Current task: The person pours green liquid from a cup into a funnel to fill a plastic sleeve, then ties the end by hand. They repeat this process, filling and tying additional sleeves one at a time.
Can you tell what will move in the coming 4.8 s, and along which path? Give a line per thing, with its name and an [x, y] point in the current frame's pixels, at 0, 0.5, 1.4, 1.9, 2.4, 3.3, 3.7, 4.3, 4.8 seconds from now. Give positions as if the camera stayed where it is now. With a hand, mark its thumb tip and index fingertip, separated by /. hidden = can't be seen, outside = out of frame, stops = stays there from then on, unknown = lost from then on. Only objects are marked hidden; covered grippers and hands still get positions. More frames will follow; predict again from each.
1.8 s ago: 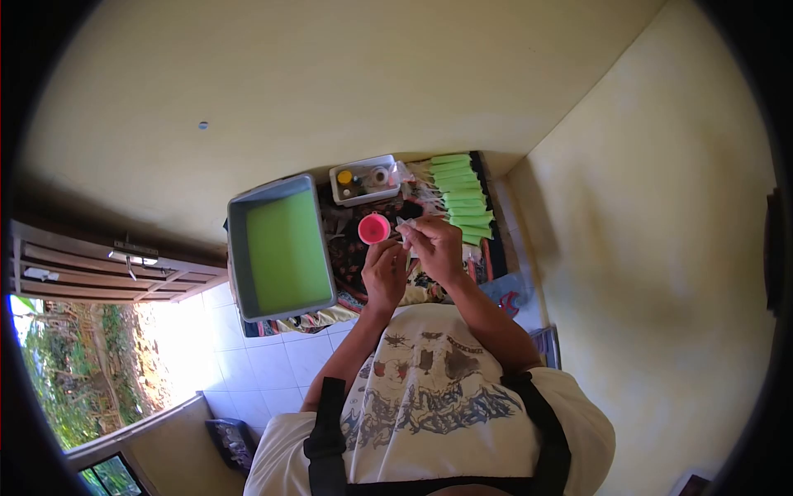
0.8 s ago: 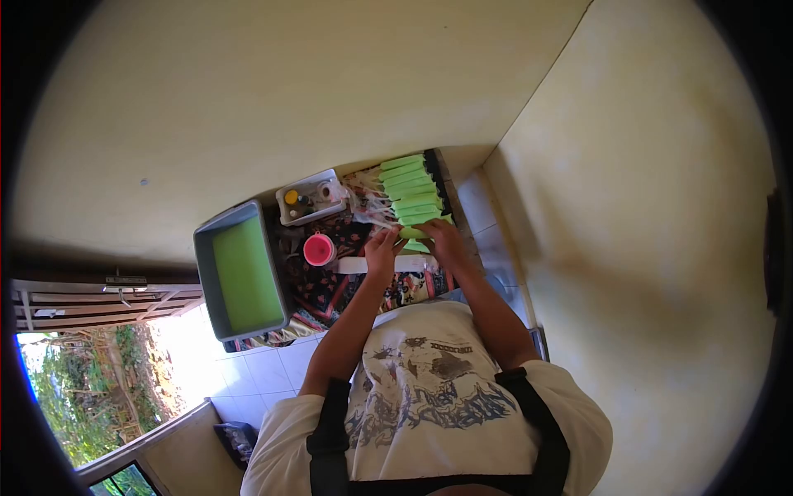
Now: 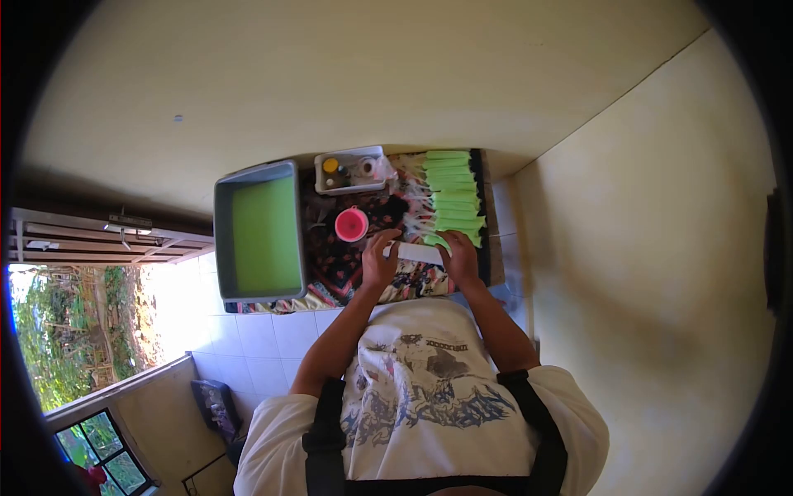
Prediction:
pink funnel: [351, 224] [351, 224] [351, 224] [348, 225] [338, 217] [278, 246] [267, 252] [236, 279] [196, 278]
translucent plastic cup: [352, 228] [352, 228] [352, 228] [352, 228] [352, 228] hidden hidden [349, 224] [264, 223]
plastic sleeve: [414, 253] [373, 247] [311, 265] [299, 260] [296, 258] [294, 274] [275, 287] [248, 306] [206, 305]
left hand: [395, 245]/[397, 233] [326, 262]/[330, 252] [312, 255]/[308, 237] [297, 261]/[292, 250] [291, 259]/[287, 247] [293, 270]/[286, 249] [273, 273]/[241, 258] [251, 295]/[213, 288] [206, 292]/[173, 288]
right hand: [437, 247]/[438, 233] [369, 254]/[370, 250] [323, 255]/[323, 225] [346, 249]/[346, 234] [344, 232]/[342, 226] [282, 271]/[275, 265] [265, 284]/[258, 277] [339, 241]/[353, 204] [268, 236]/[250, 211]

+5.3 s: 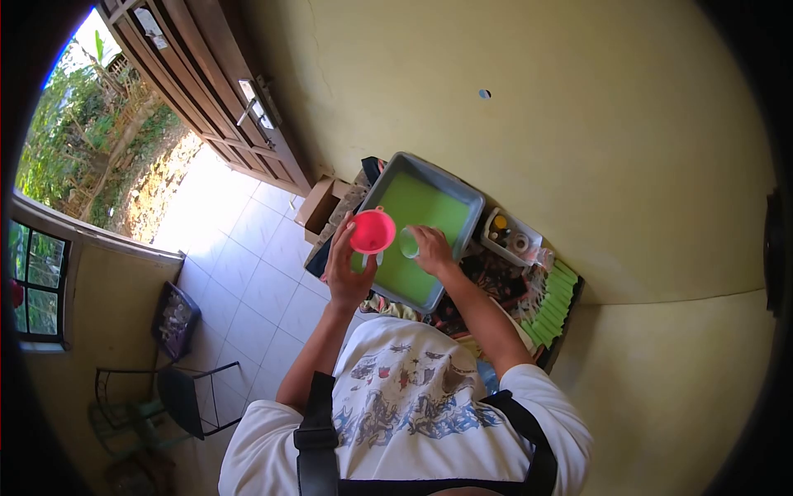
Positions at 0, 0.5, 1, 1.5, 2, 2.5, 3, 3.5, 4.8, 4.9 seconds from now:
pink funnel: [370, 231] [414, 238] [521, 263] [537, 265] [538, 260] [529, 252] [503, 249] [508, 247] [512, 263] [513, 264]
translucent plastic cup: [410, 242] [479, 244] [564, 268] [579, 272] [581, 267] [584, 257] [508, 272] [565, 256] [492, 282] [496, 284]
plastic sleeve: [370, 259] [401, 268] [502, 288] [523, 290] [523, 287] [512, 279] [485, 276] [490, 271] [496, 286] [496, 286]
left hand: [373, 251]/[354, 222] [412, 260]/[405, 227] [511, 280]/[524, 248] [532, 284]/[542, 249] [532, 280]/[542, 244] [520, 274]/[525, 235] [497, 271]/[500, 234] [499, 268]/[504, 230] [506, 282]/[508, 245] [506, 281]/[509, 245]
right hand: [416, 250]/[411, 225] [466, 263]/[505, 226] [558, 291]/[591, 254] [582, 293]/[603, 262] [589, 287]/[602, 259] [573, 282]/[618, 246] [496, 285]/[535, 266] [566, 279]/[595, 245] [487, 295]/[515, 273] [494, 296]/[527, 275]

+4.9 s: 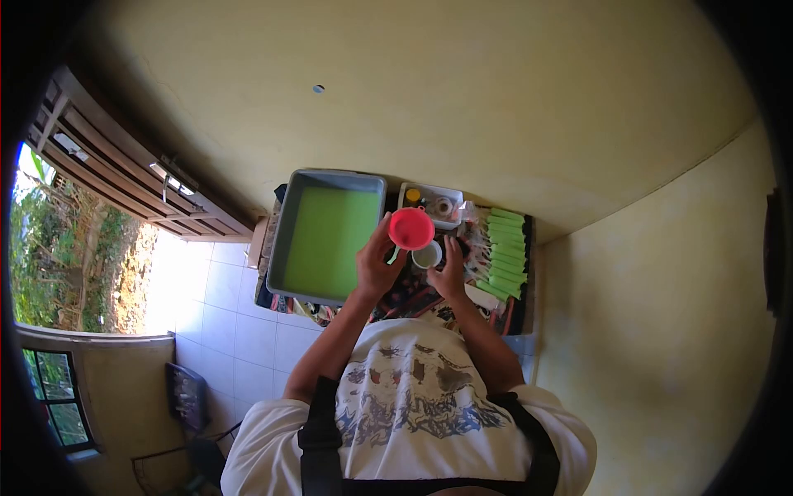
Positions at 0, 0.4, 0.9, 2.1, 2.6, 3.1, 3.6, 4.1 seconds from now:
pink funnel: [410, 228] [432, 226] [426, 253] stops
plastic sleeve: [393, 255] [408, 257] [396, 256] [432, 282] [457, 281] [484, 293] [497, 291] [496, 294]
left hand: [405, 246]/[386, 211] [417, 250]/[397, 215] [402, 249]/[397, 232] [432, 284]/[436, 275] [449, 278]/[454, 266] [470, 281]/[483, 284] [475, 289]/[487, 291] [494, 298]/[483, 301]
right hand: [425, 267]/[449, 233] [418, 245]/[453, 199] [419, 265]/[439, 234] [436, 277]/[433, 276] [473, 274]/[468, 270] [489, 307]/[485, 303] [515, 311]/[511, 305] [508, 286]/[503, 282]

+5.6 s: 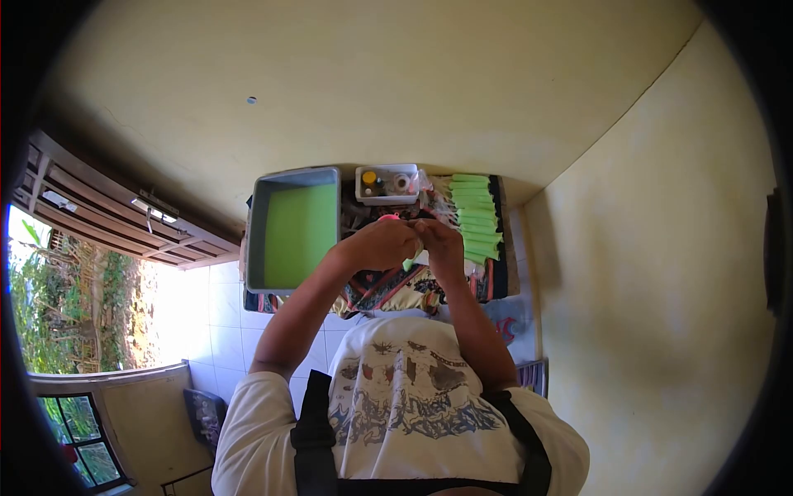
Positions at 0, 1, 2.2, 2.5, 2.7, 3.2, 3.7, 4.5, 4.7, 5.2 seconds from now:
plastic sleeve: [409, 262] [437, 227] [432, 247] [428, 246] [432, 256] [437, 233] [438, 223] [406, 226] [397, 228] [396, 214]
left hand: [415, 245]/[408, 250] [431, 225]/[431, 240] [429, 236]/[430, 231] [428, 234]/[429, 229] [424, 239]/[423, 231] [430, 224]/[426, 217] [431, 218]/[431, 208] [404, 217]/[405, 220] [400, 215]/[402, 223] [394, 214]/[392, 210]
right hand: [417, 226]/[413, 225] [445, 243]/[444, 229] [435, 229]/[435, 223] [428, 237]/[431, 225] [429, 242]/[433, 232] [437, 228]/[442, 227] [441, 222]/[445, 218] [410, 220]/[418, 210] [407, 221]/[407, 210] [405, 220]/[403, 214]

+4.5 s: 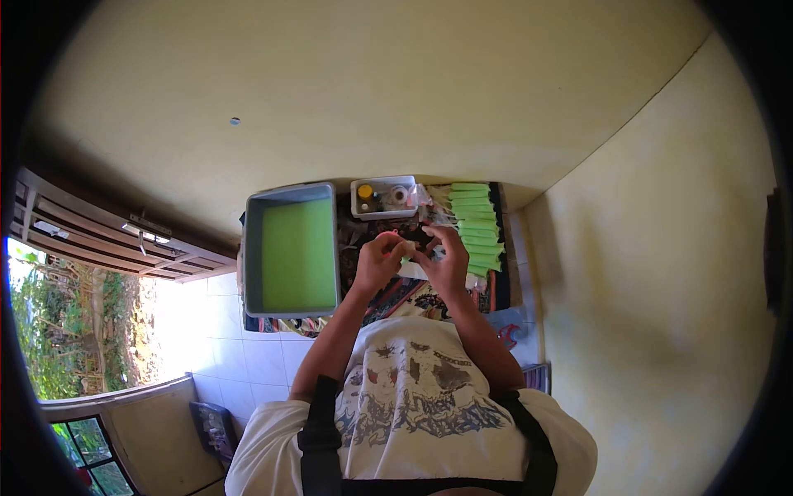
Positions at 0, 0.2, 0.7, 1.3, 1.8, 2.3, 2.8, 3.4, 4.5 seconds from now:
plastic sleeve: [408, 255] [398, 259] [397, 244] [389, 299] [422, 298] [477, 288] [485, 237] [478, 245] [471, 254]
left hand: [405, 243]/[406, 245] [401, 242]/[402, 249] [394, 243]/[391, 237] [397, 276]/[395, 269] [436, 274]/[436, 270] [480, 261]/[479, 260] [466, 233]/[471, 233] [460, 250]/[456, 239] [366, 281]/[372, 272]
right hand: [412, 248]/[419, 237] [408, 249]/[408, 237] [405, 246]/[404, 240] [404, 266]/[405, 263] [448, 260]/[446, 258] [503, 232]/[500, 226] [490, 242]/[489, 233] [485, 253]/[483, 235] [405, 273]/[406, 268]

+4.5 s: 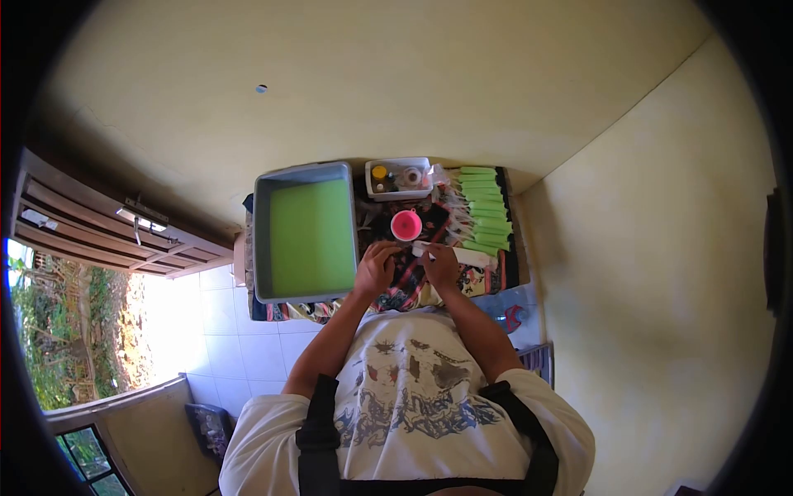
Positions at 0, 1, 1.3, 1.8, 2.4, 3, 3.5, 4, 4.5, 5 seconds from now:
pink funnel: [406, 224] [406, 225] [407, 225] [418, 209] [401, 220] [377, 228] [333, 244] [288, 255] [260, 263] [264, 257]
translucent plastic cup: [406, 228] [406, 228] [406, 228] [406, 228] [406, 228] [406, 228] [406, 225] [329, 216] [319, 248] [312, 231]
plastic sleeve: [421, 249] [387, 248] [388, 249] [388, 241] [381, 243] [363, 259] [347, 272] [308, 284] [279, 283] [278, 279]
left hand: [391, 258]/[398, 248] [389, 245]/[380, 237] [388, 248]/[380, 240] [388, 240]/[380, 231] [379, 242]/[373, 233] [373, 245]/[365, 221] [340, 259]/[320, 241] [303, 267]/[274, 255] [274, 276]/[247, 265] [276, 271]/[248, 256]
right hand: [425, 251]/[426, 246] [415, 242]/[413, 229] [415, 241]/[417, 235] [427, 229]/[432, 218] [411, 241]/[418, 228] [386, 251]/[390, 236] [399, 239]/[419, 203] [336, 230]/[329, 193] [325, 255]/[309, 242] [318, 250]/[316, 208]

